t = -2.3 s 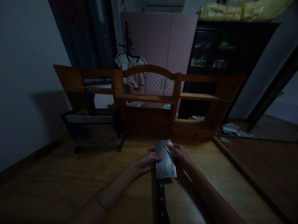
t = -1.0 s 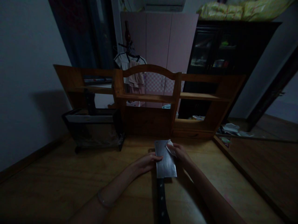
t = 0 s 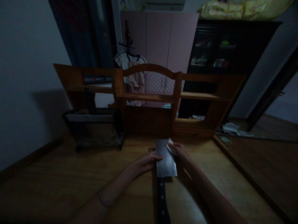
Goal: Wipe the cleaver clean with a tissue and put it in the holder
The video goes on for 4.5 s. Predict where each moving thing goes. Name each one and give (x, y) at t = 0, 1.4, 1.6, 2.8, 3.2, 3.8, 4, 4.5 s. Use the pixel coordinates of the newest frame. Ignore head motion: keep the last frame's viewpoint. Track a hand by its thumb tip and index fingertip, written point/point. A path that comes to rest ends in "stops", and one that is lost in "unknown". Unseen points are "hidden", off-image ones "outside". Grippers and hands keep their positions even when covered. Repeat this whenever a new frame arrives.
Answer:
white tissue: hidden (162, 145) (163, 143) (170, 141) (158, 146) (158, 145) (162, 142) (166, 141)
left hand: (164, 158)/(166, 155) (163, 158)/(165, 153) (163, 158)/(165, 153) (165, 158)/(167, 154) (165, 165)/(167, 157) (165, 166)/(168, 158) (165, 164)/(167, 155) (164, 162)/(166, 154)

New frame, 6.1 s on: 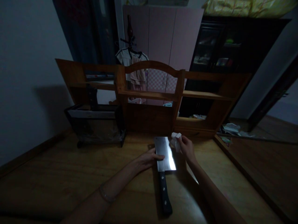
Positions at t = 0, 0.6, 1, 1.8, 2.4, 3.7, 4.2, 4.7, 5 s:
white tissue: (176, 141) (160, 145) (160, 147) (168, 146) (172, 150) stops
left hand: (165, 158)/(167, 151) (164, 162)/(167, 154) (164, 162)/(167, 152) (158, 141)/(167, 148) (156, 139)/(166, 143) (157, 140)/(168, 144) (158, 140)/(168, 145) (158, 141)/(167, 146) (160, 141)/(167, 145)
right hand: (178, 137)/(176, 139) (161, 151)/(156, 141) (161, 155)/(154, 146) (168, 150)/(168, 152) (169, 147)/(167, 146) (169, 143)/(167, 144) stops

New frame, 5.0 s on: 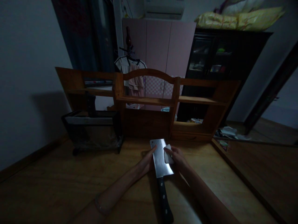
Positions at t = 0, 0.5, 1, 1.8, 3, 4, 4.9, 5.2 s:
white tissue: (168, 154) (167, 152) (167, 153) (168, 153) (155, 150) (159, 163) (156, 157) (160, 161)
left hand: (157, 147)/(165, 151) (158, 147)/(164, 151) (158, 147)/(164, 150) (158, 148)/(165, 151) (151, 144)/(163, 148) (153, 144)/(164, 151) (159, 151)/(163, 151) (159, 156)/(161, 149)
right hand: (165, 148)/(165, 150) (167, 148)/(167, 151) (167, 147)/(166, 148) (166, 148)/(166, 152) (155, 159)/(152, 148) (158, 168)/(159, 153) (162, 163)/(157, 152) (167, 156)/(162, 149)

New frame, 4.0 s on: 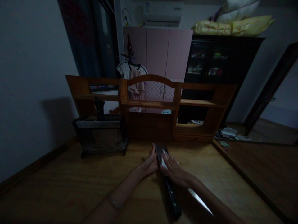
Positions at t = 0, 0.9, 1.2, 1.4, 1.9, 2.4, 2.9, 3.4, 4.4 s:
white tissue: (164, 163) (161, 157) (165, 161) (164, 162) (161, 161) (164, 162) (164, 156) (167, 159) (164, 157)
left hand: (157, 145)/(168, 152) (163, 152)/(167, 152) (164, 157)/(165, 150) (163, 158)/(165, 152) (162, 151)/(166, 154) (161, 148)/(167, 154) (159, 147)/(167, 149) (158, 146)/(168, 150) (160, 149)/(166, 151)
right hand: (164, 168)/(163, 154) (167, 163)/(162, 152) (172, 156)/(167, 150) (169, 159)/(164, 154) (165, 164)/(160, 156) (164, 168)/(158, 156) (167, 162)/(163, 151) (165, 164)/(161, 152) (167, 160)/(161, 152)

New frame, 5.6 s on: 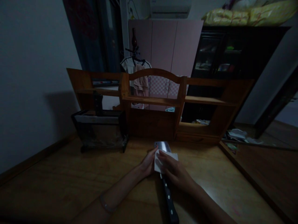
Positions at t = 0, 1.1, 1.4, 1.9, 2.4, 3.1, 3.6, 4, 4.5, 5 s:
white tissue: (163, 162) (161, 162) (162, 160) (163, 153) (161, 161) (162, 159) (168, 166) (167, 156) (170, 155) (172, 157)
left hand: (159, 147)/(167, 154) (158, 146)/(168, 155) (157, 144)/(169, 150) (158, 145)/(169, 147) (156, 145)/(168, 154) (156, 144)/(167, 153) (156, 144)/(168, 151) (158, 144)/(169, 148) stops
right hand: (164, 168)/(158, 157) (166, 168)/(158, 159) (168, 168)/(160, 158) (168, 163)/(163, 152) (165, 167)/(157, 159) (166, 166)/(158, 157) (172, 161)/(163, 163) (170, 160)/(166, 154) (173, 156)/(171, 150) (174, 156)/(172, 153)

